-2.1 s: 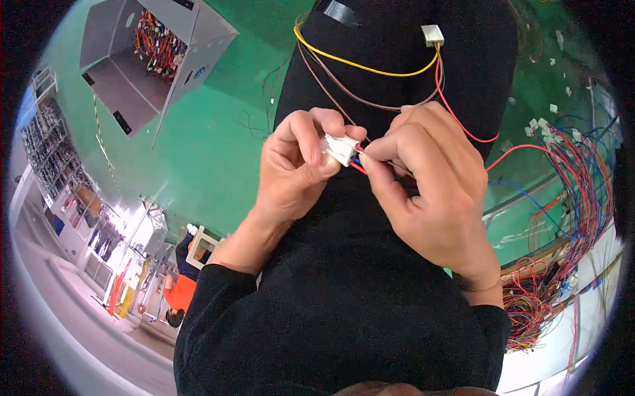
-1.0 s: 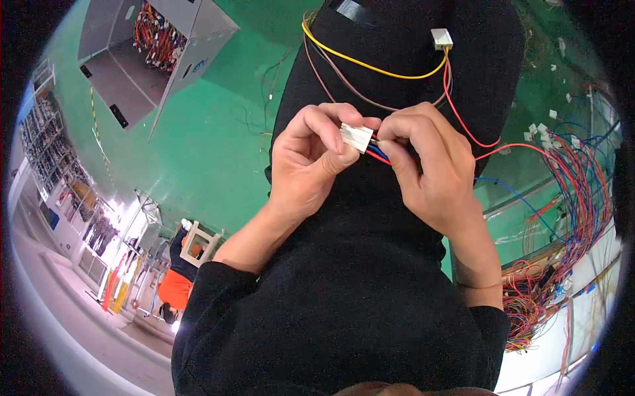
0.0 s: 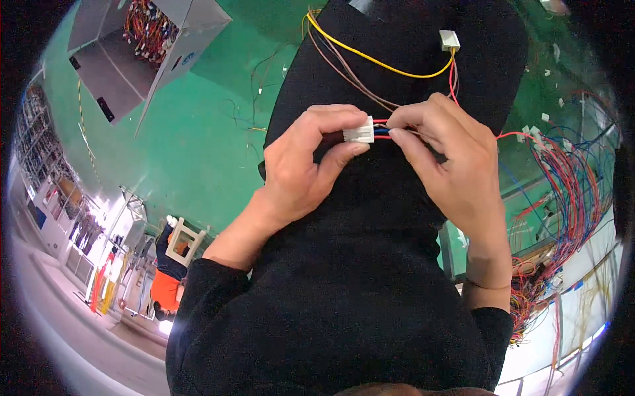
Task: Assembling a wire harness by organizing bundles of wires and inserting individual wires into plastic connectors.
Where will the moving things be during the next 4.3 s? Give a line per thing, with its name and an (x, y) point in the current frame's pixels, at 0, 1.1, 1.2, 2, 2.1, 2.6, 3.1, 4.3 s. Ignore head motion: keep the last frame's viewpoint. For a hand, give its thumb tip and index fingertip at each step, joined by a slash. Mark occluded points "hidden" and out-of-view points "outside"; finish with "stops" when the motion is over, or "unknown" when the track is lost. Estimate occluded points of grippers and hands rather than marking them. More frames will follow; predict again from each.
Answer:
white plastic connector with red and blue wires: (360, 131) (364, 136) (362, 144) (361, 147) (360, 148) (367, 161) (366, 164) (338, 144)
brown wire with metal terminal: (357, 87) (365, 91) (365, 94) (362, 102) (361, 102) (360, 114) (359, 118) (358, 109)
left hand: (360, 142)/(354, 116) (361, 147)/(362, 125) (358, 148)/(356, 127) (358, 156)/(367, 134) (358, 155)/(367, 135) (365, 169)/(374, 154) (366, 173)/(370, 157) (338, 154)/(342, 135)
right hand: (404, 130)/(407, 122) (392, 138)/(395, 134) (394, 138)/(398, 134) (397, 143)/(399, 138) (396, 146)/(399, 141) (392, 165)/(397, 157) (389, 165)/(396, 161) (418, 150)/(418, 150)

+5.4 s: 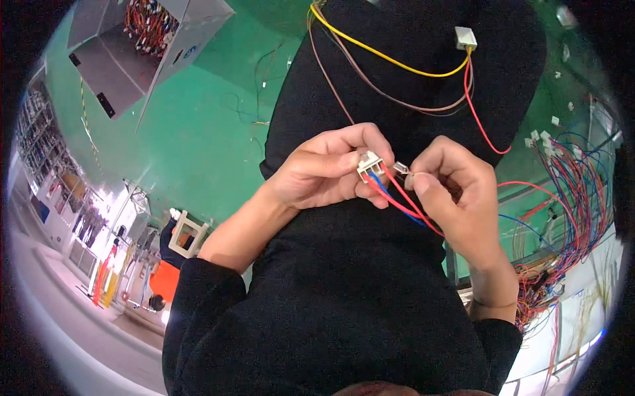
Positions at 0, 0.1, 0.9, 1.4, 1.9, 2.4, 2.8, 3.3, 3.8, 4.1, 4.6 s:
white plastic connector with red and blue wires: (370, 164) (370, 166) (360, 170) (361, 168) (365, 161) (369, 160) (370, 160) (383, 153) (386, 161) stops
brown wire with metal terminal: (342, 105) (341, 105) (342, 103) (344, 104) (340, 101) (338, 100) (336, 99) (371, 110) (375, 113) stops
left hand: (357, 150)/(377, 161) (356, 152)/(377, 161) (340, 162)/(369, 164) (336, 163)/(376, 165) (346, 152)/(374, 158) (350, 146)/(381, 158) (351, 146)/(385, 156) (375, 159)/(394, 139) (384, 176)/(389, 148) (384, 173)/(389, 145) (379, 171)/(386, 150)
right hand: (417, 179)/(418, 186) (416, 179)/(417, 186) (407, 186)/(408, 182) (410, 176)/(413, 173) (417, 172)/(416, 174) (415, 168)/(413, 169) (413, 166)/(412, 167) (429, 175)/(430, 173) (421, 175)/(423, 171) (417, 171)/(419, 168) (407, 164)/(410, 164)

